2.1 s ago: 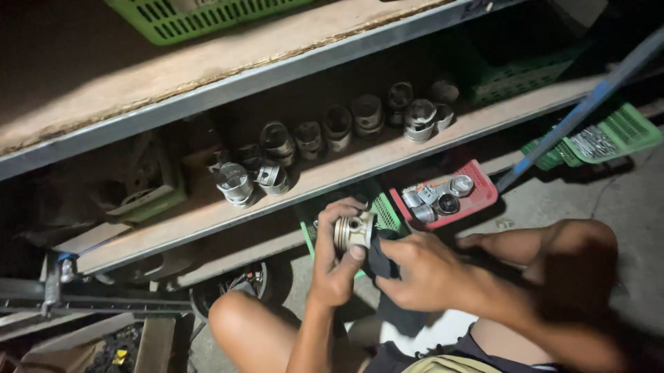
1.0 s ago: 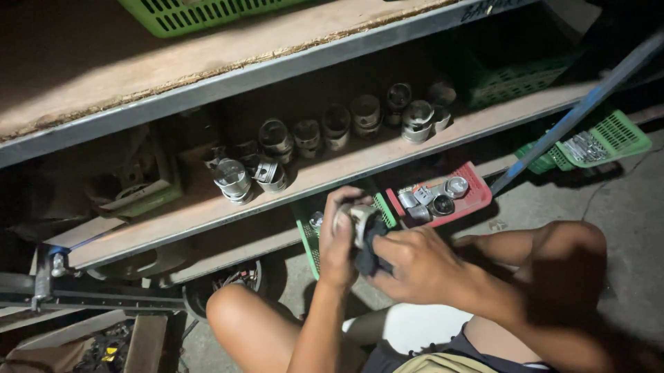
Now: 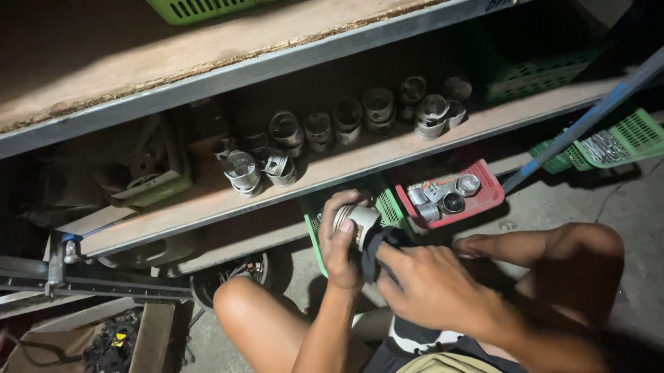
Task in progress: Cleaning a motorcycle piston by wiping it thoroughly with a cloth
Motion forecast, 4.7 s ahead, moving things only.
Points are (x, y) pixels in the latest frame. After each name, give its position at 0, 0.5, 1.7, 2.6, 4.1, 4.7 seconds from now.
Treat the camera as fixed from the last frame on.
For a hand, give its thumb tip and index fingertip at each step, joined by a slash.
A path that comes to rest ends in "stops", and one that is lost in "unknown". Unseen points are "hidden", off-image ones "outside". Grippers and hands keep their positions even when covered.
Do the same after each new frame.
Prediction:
tarnished metal piston: (357, 224) (361, 223) (369, 236) (370, 229) stops
dark cloth: (382, 252) (380, 250) (378, 266) (388, 250) (383, 246) (392, 245)
left hand: (350, 229)/(355, 197) (349, 219)/(357, 200) (346, 223)/(368, 219) (354, 219)/(366, 211) (351, 216)/(363, 208) (348, 220)/(361, 213)
right hand: (388, 276)/(384, 263) (388, 273)/(389, 262) (393, 297)/(384, 275) (391, 280)/(388, 257) (387, 271)/(383, 247) (383, 280)/(385, 265)

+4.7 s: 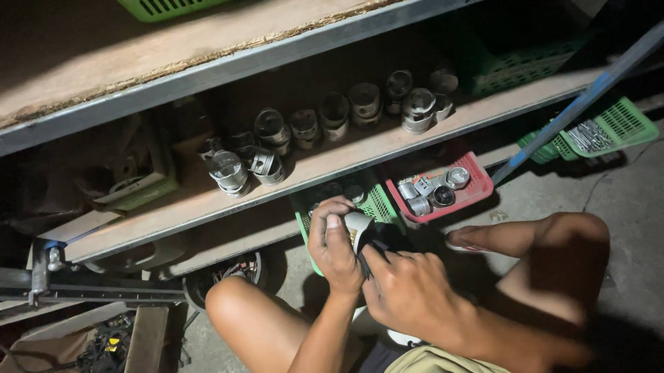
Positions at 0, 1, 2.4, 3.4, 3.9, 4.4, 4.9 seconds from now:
tarnished metal piston: (357, 228) (334, 216) (364, 224) (361, 240) (363, 240) (364, 237) (360, 234)
dark cloth: (382, 242) (406, 272) (420, 260) (392, 294) (399, 290) (404, 300) (389, 299)
left hand: (335, 220)/(348, 212) (313, 204)/(337, 198) (336, 212)/(363, 200) (345, 217)/(366, 217) (348, 224)/(362, 218) (363, 227)/(363, 217) (360, 220)/(361, 215)
right hand: (374, 278)/(376, 263) (417, 238)/(400, 249) (447, 226)/(429, 203) (382, 259)/(372, 257) (386, 258)/(374, 260) (384, 251)/(387, 257) (381, 248)/(388, 257)

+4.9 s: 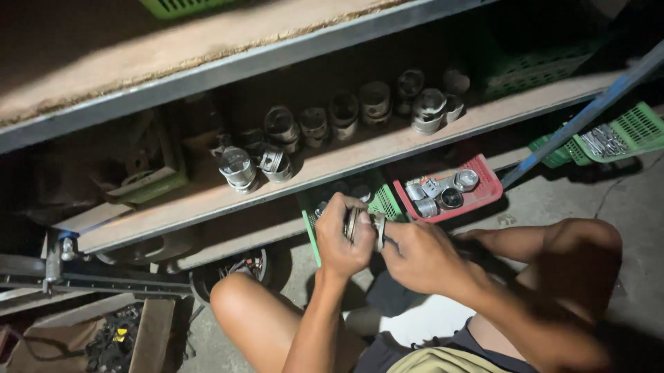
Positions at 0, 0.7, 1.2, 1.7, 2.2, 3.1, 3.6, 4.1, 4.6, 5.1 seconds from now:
tarnished metal piston: (365, 228) (337, 220) (350, 219) (351, 218) (348, 220) (332, 210) (343, 208) (355, 214) (352, 201) (343, 193)
dark cloth: (392, 294) (440, 261) (394, 279) (374, 245) (372, 266) (525, 233) (406, 236) (396, 231) (392, 237) (384, 242)
left hand: (365, 214)/(366, 209) (309, 196)/(345, 195) (313, 195)/(353, 189) (327, 206)/(349, 197) (323, 203)/(347, 200) (332, 204)/(330, 199) (361, 213)/(339, 198) (364, 222)/(349, 211) (359, 217)/(350, 211) (360, 207)/(352, 204)
right hand: (385, 243)/(392, 253) (487, 220)/(511, 243) (400, 272)/(380, 255) (366, 263)/(370, 258) (359, 262)/(358, 260) (575, 137)/(558, 126) (387, 196)/(381, 191) (387, 202)/(380, 200) (386, 205)/(378, 203) (380, 206)/(374, 208)

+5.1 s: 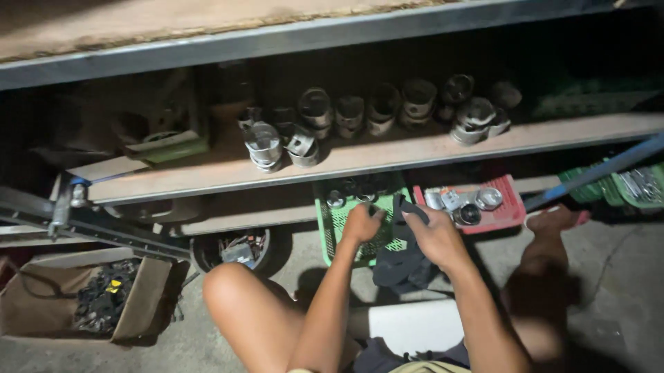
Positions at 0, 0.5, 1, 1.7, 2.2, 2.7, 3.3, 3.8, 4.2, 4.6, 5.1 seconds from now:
silver metal piston: (301, 144) (301, 144) (314, 132) (385, 193) (385, 189) (385, 202) (385, 204) (375, 203) (388, 209) (387, 221) (388, 230)
dark cloth: (405, 254) (388, 250) (389, 257) (406, 250) (402, 246) (397, 241) (401, 259) (420, 261) (429, 261) (427, 252) (411, 273)
left hand: (381, 210)/(373, 205) (324, 151)/(295, 134) (319, 147)/(305, 129) (388, 208)/(370, 189) (392, 220)/(372, 176) (383, 221)/(380, 184) (368, 209)/(383, 178) (347, 214)/(368, 178) (377, 226)/(381, 183) (387, 249)/(377, 196) (384, 252)/(391, 207)
right hand: (409, 216)/(401, 217) (403, 190)/(399, 212) (411, 197)/(403, 223) (434, 209)/(420, 210) (411, 231)/(404, 247) (397, 239)/(395, 240) (415, 240)/(409, 257) (470, 205)/(437, 197) (474, 221)/(443, 200) (467, 238)/(462, 218) (430, 263)/(429, 285)

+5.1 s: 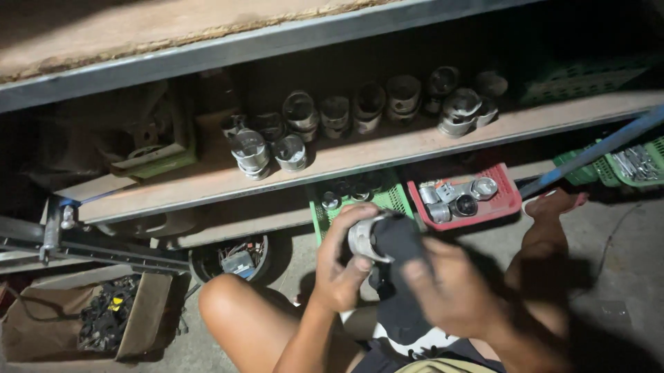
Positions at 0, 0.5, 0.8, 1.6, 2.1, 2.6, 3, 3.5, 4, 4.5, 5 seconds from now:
silver metal piston: (368, 237) (371, 243) (375, 246) (379, 241) (379, 232) (379, 238) (363, 229) (354, 227) (354, 226) (388, 255) (340, 222)
dark cloth: (403, 275) (399, 274) (422, 310) (399, 265) (407, 301) (410, 278) (431, 273) (419, 267) (444, 256) (464, 243) (427, 241)
left hand: (369, 259)/(375, 210) (349, 233)/(379, 223) (375, 253)/(373, 219) (360, 220)/(388, 228) (359, 225)/(391, 217) (355, 222)/(394, 224) (340, 203)/(380, 208) (338, 197)/(369, 206) (342, 197)/(380, 193) (380, 221)/(409, 220) (330, 196)/(360, 208)
right hand: (420, 264)/(421, 285) (394, 290)/(407, 298) (422, 287)/(405, 272) (413, 273)/(399, 240) (400, 275)/(375, 250) (407, 269)/(394, 267) (448, 214)/(423, 223) (438, 229)/(417, 238) (512, 216)/(459, 200) (550, 197)/(527, 182) (496, 203)/(511, 197)

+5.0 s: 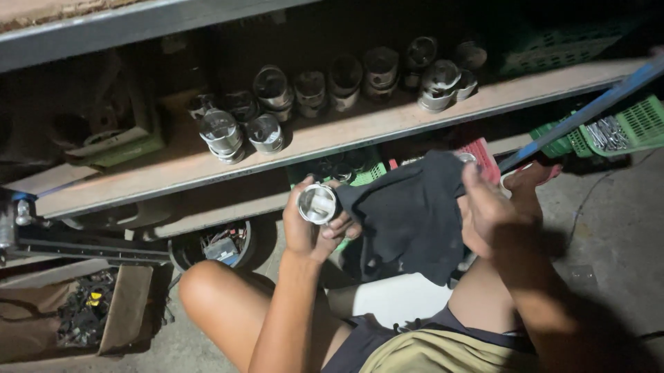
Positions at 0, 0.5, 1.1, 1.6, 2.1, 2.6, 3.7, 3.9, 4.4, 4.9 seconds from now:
silver metal piston: (317, 203) (294, 198) (272, 187) (357, 222) (363, 216) (352, 218) (360, 222) (364, 223) (360, 214) (340, 207)
dark cloth: (407, 220) (403, 220) (380, 234) (416, 248) (385, 234) (383, 279) (381, 244) (399, 234) (390, 253) (372, 238)
left hand: (307, 177)/(338, 188) (285, 169)/(312, 188) (263, 169)/(278, 198) (336, 193)/(373, 200) (343, 196)/(368, 202) (332, 227)/(357, 195) (353, 194)/(380, 207) (347, 191)/(378, 209) (342, 195)/(369, 204) (309, 191)/(345, 190)
right hand: (474, 179)/(489, 173) (416, 210)/(411, 189) (405, 241)/(409, 250) (509, 214)/(486, 211) (393, 250)/(400, 244) (369, 257)/(394, 279) (378, 245)/(404, 244) (404, 241)/(423, 229) (392, 239)/(403, 236) (360, 252)/(386, 258)

